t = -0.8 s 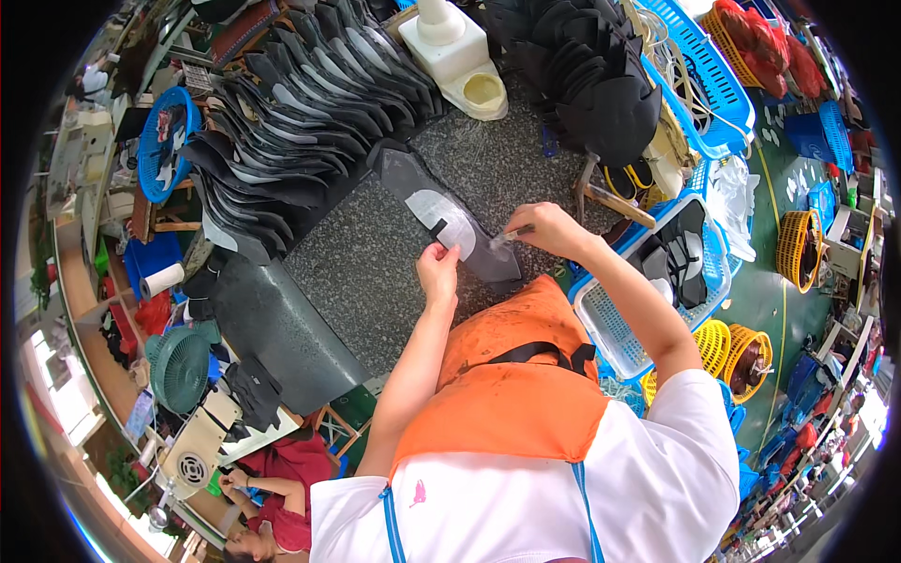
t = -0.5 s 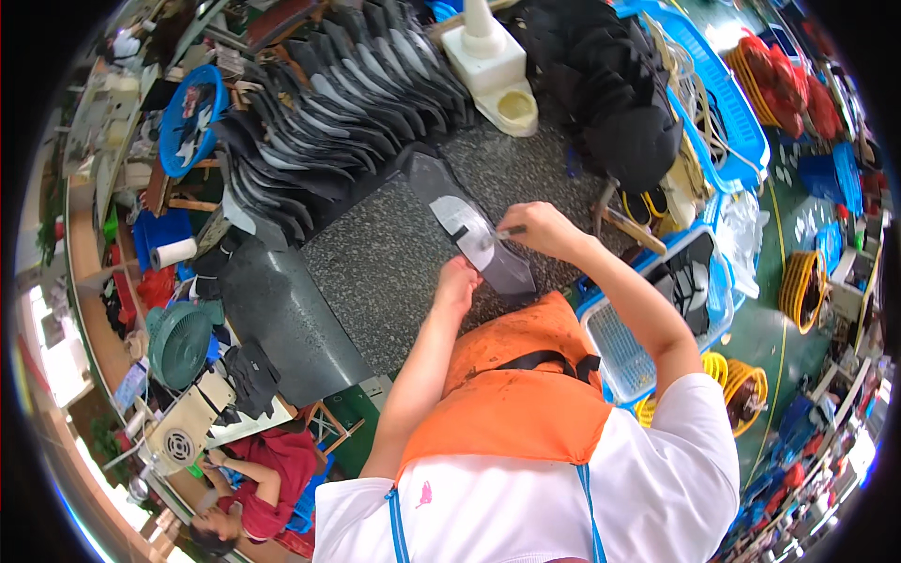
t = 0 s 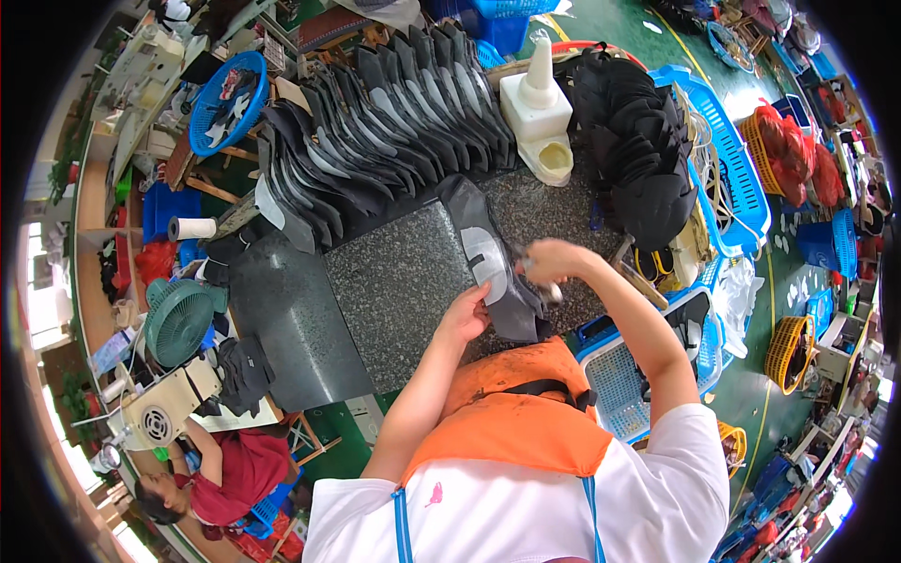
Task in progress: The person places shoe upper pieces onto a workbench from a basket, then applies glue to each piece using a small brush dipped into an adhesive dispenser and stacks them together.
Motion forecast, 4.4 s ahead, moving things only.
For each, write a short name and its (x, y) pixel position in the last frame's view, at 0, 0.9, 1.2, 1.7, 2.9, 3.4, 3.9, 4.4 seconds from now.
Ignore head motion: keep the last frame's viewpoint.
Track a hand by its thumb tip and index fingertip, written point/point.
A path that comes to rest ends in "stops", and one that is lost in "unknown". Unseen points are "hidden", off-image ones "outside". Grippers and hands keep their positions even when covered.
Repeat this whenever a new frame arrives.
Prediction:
small glue brush: (536, 277) (545, 246) (579, 163) (498, 217) (470, 211) (576, 142) hidden hidden
black and grey shoe upper piece: (487, 262) (265, 211) (264, 208) (264, 208) (264, 208) (264, 208) hidden hidden
black and grey shoe upper piece: hidden (487, 257) (487, 257) (489, 259) (488, 258) (404, 227) (250, 216) (247, 226)
left hand: (486, 282)/(495, 279) (260, 222)/(248, 205) (385, 259)/(372, 249) (485, 274)/(483, 276) (485, 290)/(488, 273) (413, 259)/(403, 235) (253, 219)/(251, 208) (349, 290)/(367, 310)
right hand: (530, 270)/(532, 270) (544, 239)/(548, 235) (581, 168)/(580, 158) (510, 219)/(510, 212) (484, 217)/(477, 207) (570, 146)/(579, 145) (588, 180)/(597, 166) (522, 259)/(543, 272)

